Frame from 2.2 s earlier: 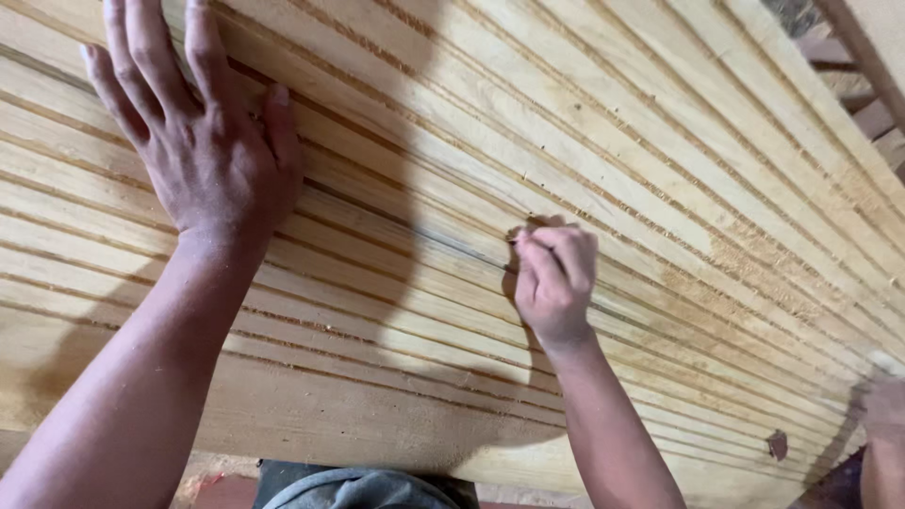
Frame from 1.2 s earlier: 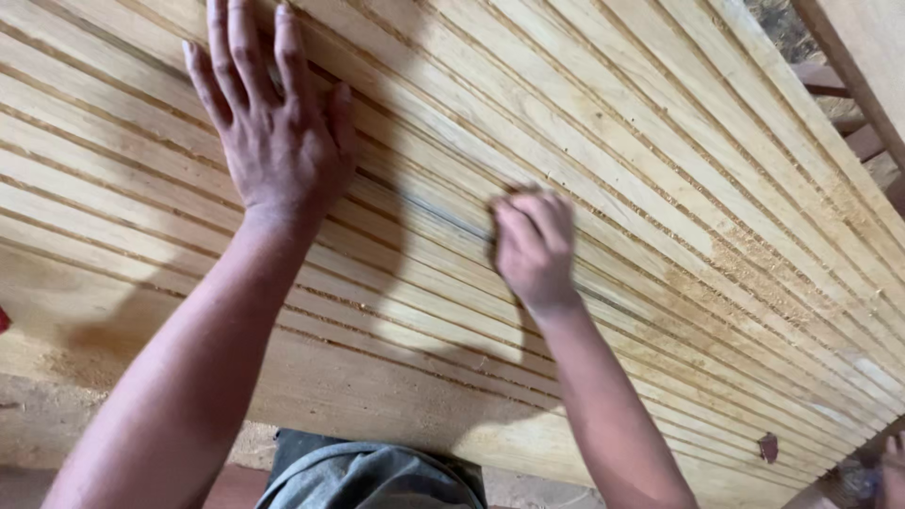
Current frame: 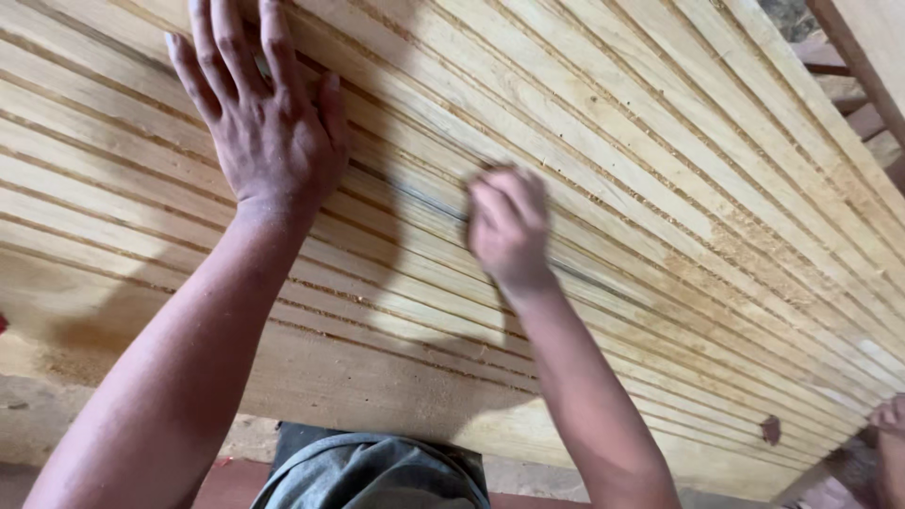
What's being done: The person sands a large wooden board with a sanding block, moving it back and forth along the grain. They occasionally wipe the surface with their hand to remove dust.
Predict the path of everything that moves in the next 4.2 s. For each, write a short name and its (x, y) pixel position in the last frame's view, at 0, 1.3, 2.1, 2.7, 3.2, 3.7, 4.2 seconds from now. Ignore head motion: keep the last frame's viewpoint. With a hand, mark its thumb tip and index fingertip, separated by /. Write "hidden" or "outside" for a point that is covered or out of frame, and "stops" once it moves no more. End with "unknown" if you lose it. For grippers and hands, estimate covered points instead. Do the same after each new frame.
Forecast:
folded dark red sandpaper block: (489, 184) (504, 203) (389, 114) (502, 183) (490, 193) (517, 199) (553, 216)
left hand: (333, 61)/outside (326, 95)/(299, 15) (314, 93)/(297, 24) (305, 90)/(299, 22) (302, 94)/(290, 30) (301, 95)/(290, 21) (302, 93)/(295, 15)
right hand: (481, 188)/(479, 191) (489, 194)/(485, 196) (391, 118)/(385, 122) (499, 203)/(500, 204) (479, 188)/(478, 190) (508, 192)/(509, 196) (542, 201)/(542, 203)

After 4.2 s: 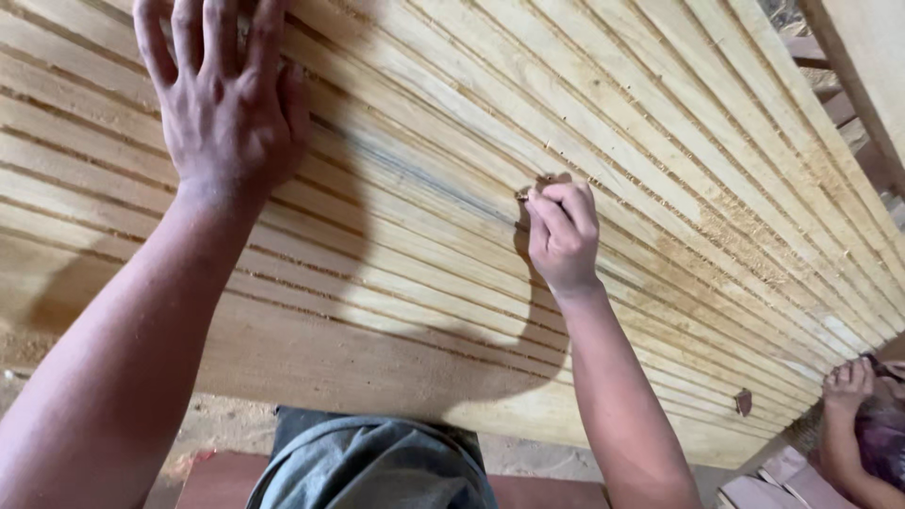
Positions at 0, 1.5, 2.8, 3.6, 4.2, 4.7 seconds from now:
folded dark red sandpaper block: (540, 199) (522, 195) (548, 191) (615, 220) (643, 244) (608, 191)
left hand: (278, 73)/outside (282, 77)/outside (264, 75)/outside (259, 33)/(249, 36) (253, 38)/(252, 13) (471, 157)/(476, 101)
right hand: (529, 184)/(529, 186) (512, 186)/(514, 194) (542, 201)/(545, 206) (595, 206)/(599, 214) (631, 249)/(639, 238) (596, 186)/(608, 183)

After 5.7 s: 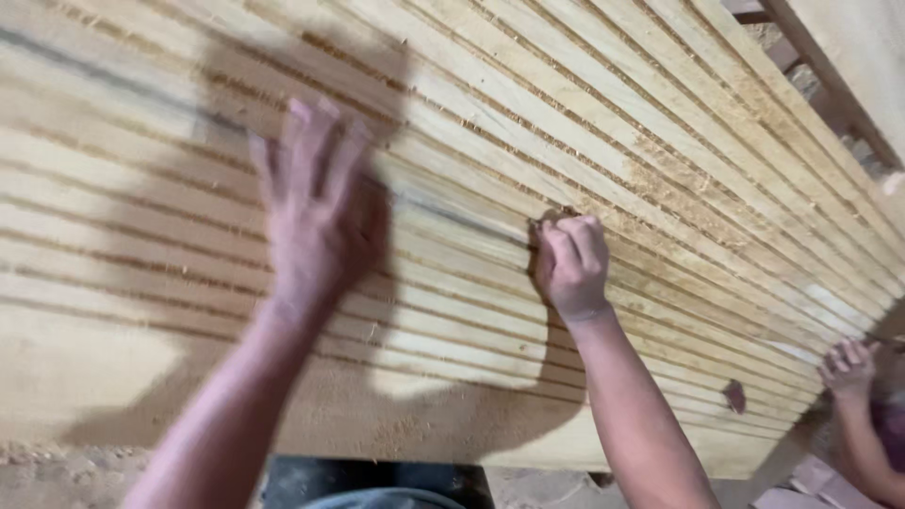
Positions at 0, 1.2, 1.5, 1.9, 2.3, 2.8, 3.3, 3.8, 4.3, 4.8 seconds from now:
folded dark red sandpaper block: (553, 232) (502, 239) (502, 239) (502, 239) (495, 222) (517, 244) (517, 245) (495, 235) (490, 224) (517, 249)
left hand: (374, 173)/(365, 109) (287, 131)/(240, 48) (277, 144)/(235, 55) (281, 143)/(237, 62) (292, 128)/(243, 65) (293, 130)/(247, 67) (290, 139)/(250, 74) (290, 142)/(244, 70) (290, 140)/(246, 65) (292, 138)/(247, 63)
right hand: (533, 214)/(537, 226) (569, 272)/(539, 277) (558, 271)/(527, 282) (548, 246)/(540, 276) (480, 210)/(489, 196) (498, 238)/(509, 228) (498, 225)/(499, 227) (499, 229)/(497, 232) (489, 228)/(495, 233) (497, 229)/(501, 230)

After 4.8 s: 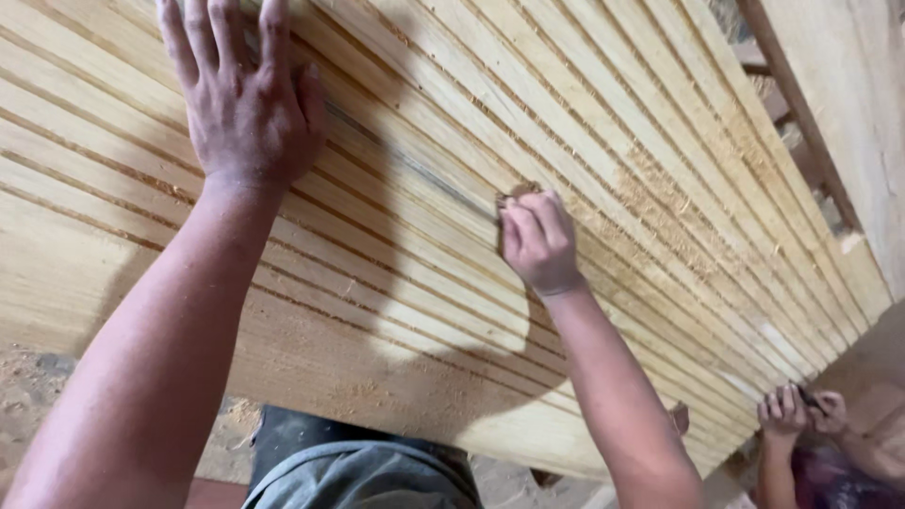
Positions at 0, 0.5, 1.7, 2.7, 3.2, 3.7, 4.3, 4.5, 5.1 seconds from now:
folded dark red sandpaper block: (518, 211) (526, 208) (504, 188) (494, 185) (518, 198) (494, 181) (449, 146) (467, 173) (524, 202)
right hand: (497, 197)/(501, 197) (508, 194)/(515, 197) (494, 182)/(500, 191) (484, 176)/(485, 181) (499, 178)/(501, 184) (481, 168)/(485, 178) (448, 153)/(452, 157) (458, 162)/(460, 172) (513, 195)/(519, 210)

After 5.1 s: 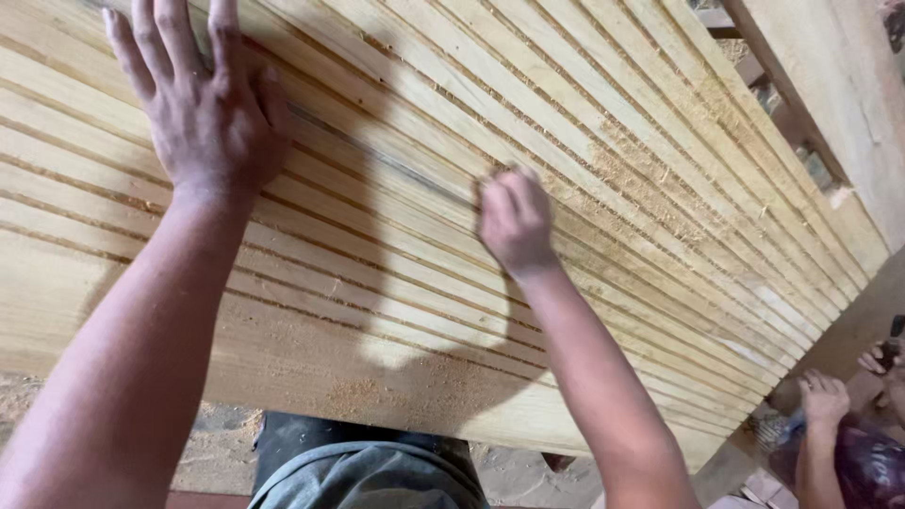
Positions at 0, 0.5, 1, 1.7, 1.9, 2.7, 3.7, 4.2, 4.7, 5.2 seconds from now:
folded dark red sandpaper block: (496, 189) (503, 180) (531, 216) (499, 176) (518, 197) (484, 178) (583, 233) (545, 202) (549, 202) (575, 234)
left hand: (255, 77)/outside (252, 80)/outside (253, 86)/outside (261, 83)/outside (266, 77)/outside (268, 74)/outside (269, 67)/outside (258, 88)/outside (266, 83)/outside (284, 79)/outside
right hand: (488, 185)/(495, 199) (502, 193)/(505, 202) (517, 202)/(515, 202) (497, 185)/(497, 190) (508, 187)/(504, 189) (468, 162)/(469, 169) (573, 229)/(577, 230) (538, 199)/(541, 205) (535, 203)/(544, 214) (554, 206)/(559, 212)

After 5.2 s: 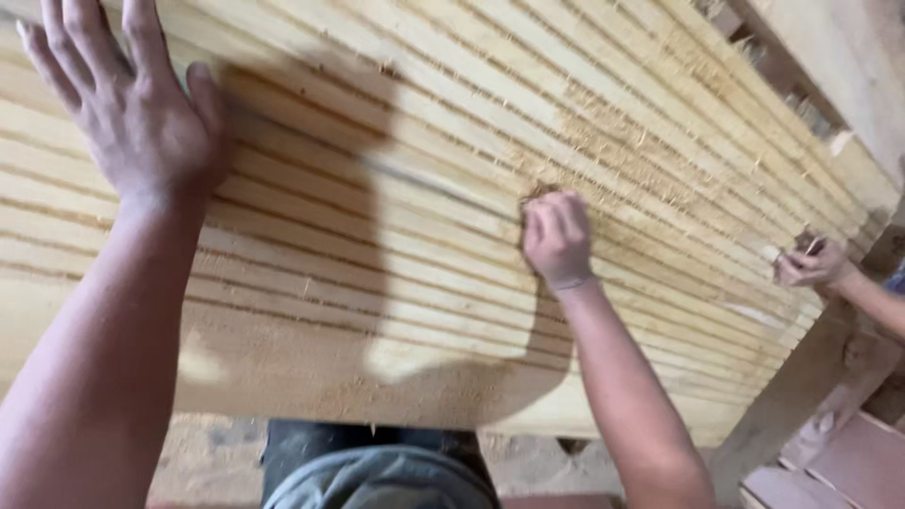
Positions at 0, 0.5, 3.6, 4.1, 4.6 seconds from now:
folded dark red sandpaper block: (540, 209) (518, 187) (490, 207) (466, 195) (476, 200)
right hand: (515, 182)/(520, 187) (514, 188)/(510, 194) (473, 192)/(469, 188) (474, 203)/(467, 194) (467, 188)/(460, 179)

